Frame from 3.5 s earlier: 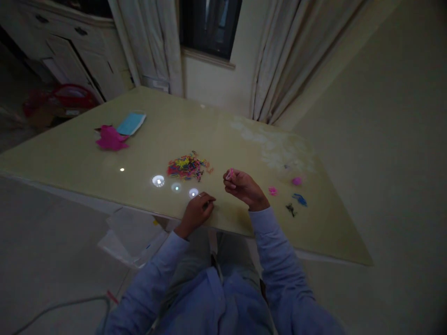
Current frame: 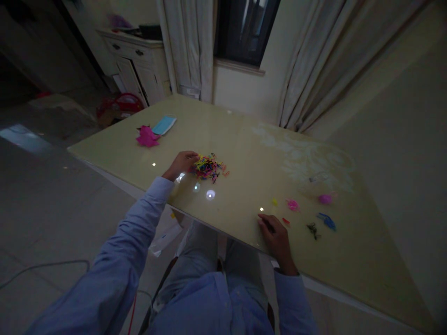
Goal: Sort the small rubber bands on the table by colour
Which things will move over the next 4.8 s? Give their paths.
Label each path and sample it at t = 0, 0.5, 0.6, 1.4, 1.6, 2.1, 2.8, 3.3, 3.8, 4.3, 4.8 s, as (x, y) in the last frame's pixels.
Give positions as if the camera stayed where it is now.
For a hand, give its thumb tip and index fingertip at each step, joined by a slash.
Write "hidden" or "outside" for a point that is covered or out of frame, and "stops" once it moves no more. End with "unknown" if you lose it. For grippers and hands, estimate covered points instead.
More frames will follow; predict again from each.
yellow rubber bands: (198, 158) (198, 159) (198, 159) (257, 192) (263, 191) (274, 201) (275, 206) hidden hidden hidden hidden
left hand: (200, 158)/(199, 160) (200, 158)/(198, 161) (201, 159)/(199, 161) (256, 192)/(255, 194) (263, 192)/(259, 194) (273, 201)/(272, 202) (260, 198)/(263, 197) (223, 204)/(227, 203) stops
right hand: (260, 220)/(258, 216) (260, 220)/(258, 216) (260, 220)/(258, 217) (261, 221)/(257, 216) (261, 221)/(256, 217) (258, 223)/(255, 219) (259, 223)/(255, 218) (244, 198)/(241, 194) (214, 172)/(211, 167) (216, 168)/(213, 167) (222, 168)/(221, 168)

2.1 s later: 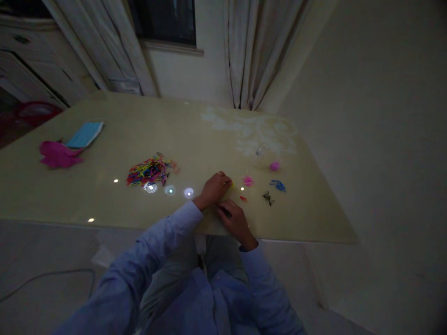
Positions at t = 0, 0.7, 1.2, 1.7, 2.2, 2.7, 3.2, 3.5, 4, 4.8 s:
blue rubber band: hidden hidden hidden hidden (163, 165) (159, 166) (218, 171) (283, 181) (284, 185) hidden
left hand: (230, 183)/(231, 185) (215, 185)/(218, 183) (177, 204)/(182, 201) (178, 205)/(184, 202) (178, 206)/(184, 202) (178, 205)/(183, 202) (176, 205)/(181, 202) (176, 204)/(180, 200) (176, 203)/(179, 200) (170, 182)/(173, 176)
right hand: (217, 210)/(214, 208) (218, 209)/(214, 206) (195, 192)/(193, 187) (164, 173)/(160, 168) (166, 168)/(163, 167) (161, 168)/(163, 167) (219, 175)/(218, 172) (281, 181)/(279, 180) (284, 184)/(282, 184) (218, 203)/(215, 200)

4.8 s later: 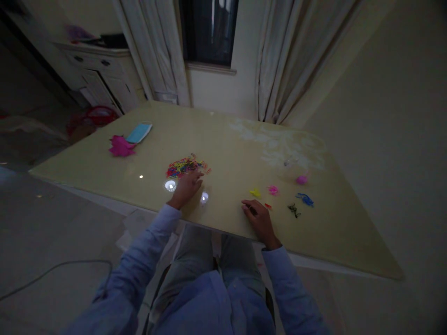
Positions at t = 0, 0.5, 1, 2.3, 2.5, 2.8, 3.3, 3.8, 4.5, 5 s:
orange-red rubber bands: hidden hidden hidden (205, 166) (207, 166) (207, 166) (212, 164) (251, 184) (266, 204) (268, 207)
left hand: (201, 181)/(203, 176) (200, 165)/(204, 162) unknown
right hand: (243, 206)/(240, 203) (244, 207)/(240, 204) (244, 206)/(240, 204) (244, 207)/(240, 205) (244, 207)/(240, 205) (244, 206)/(240, 204) (244, 207)/(241, 204) (244, 207)/(241, 207) (242, 225)/(238, 224) (243, 225)/(238, 224)

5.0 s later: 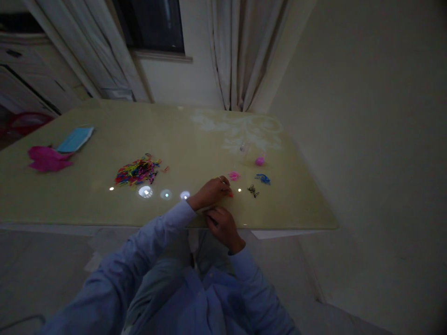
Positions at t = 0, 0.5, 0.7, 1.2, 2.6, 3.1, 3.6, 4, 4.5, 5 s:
orange rubber bands: (166, 168) (166, 168) (166, 168) (166, 173) (169, 176) (236, 190) (234, 194) hidden hidden hidden
left hand: (229, 192)/(231, 194) (178, 204)/(186, 203) (176, 206)/(184, 205) (178, 206)/(186, 205) (176, 205)/(184, 205) (176, 204)/(182, 204) (176, 204)/(182, 204) (176, 204)/(183, 204) (147, 190)/(147, 185) (153, 182)/(155, 183)
right hand: (206, 216)/(202, 216) (205, 207)/(203, 204) (190, 191)/(190, 185) (166, 172)/(172, 170) (176, 176)/(179, 181) (239, 189)/(239, 192) (236, 192)/(238, 195) (218, 196)/(218, 197) (198, 201)/(205, 203) (198, 202)/(204, 204)

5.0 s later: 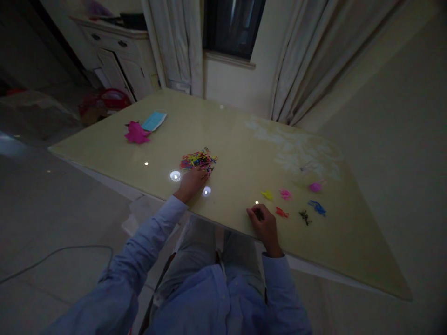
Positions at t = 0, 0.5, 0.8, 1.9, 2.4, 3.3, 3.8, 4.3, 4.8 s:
pink rubber bands: hidden hidden hidden (204, 167) (204, 168) (246, 191) (282, 191) (283, 192) hidden
left hand: (207, 176)/(207, 177) (205, 175)/(204, 177) (205, 174)/(205, 176) (208, 172)/(207, 173) (205, 171)/(205, 171) (253, 191)/(246, 196) (281, 190)/(279, 191) (281, 190)/(281, 193) (266, 188)/(265, 188)

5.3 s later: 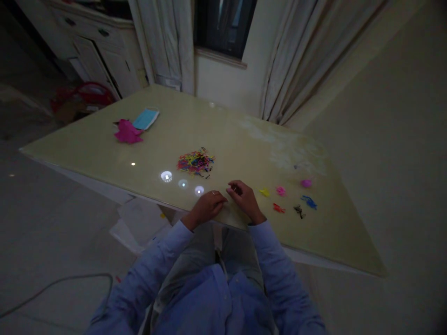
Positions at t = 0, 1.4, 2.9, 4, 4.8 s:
black rubber bands: hidden (213, 165) (242, 179) (302, 211) hidden
left hand: (220, 202)/(226, 203) (221, 202)/(226, 203) (219, 201)/(224, 202) (219, 198)/(221, 199) (191, 168)/(193, 165)
right hand: (228, 189)/(228, 186) (215, 169)/(209, 167) (244, 180)/(242, 182) (308, 212)/(303, 208) (252, 208)/(247, 206)

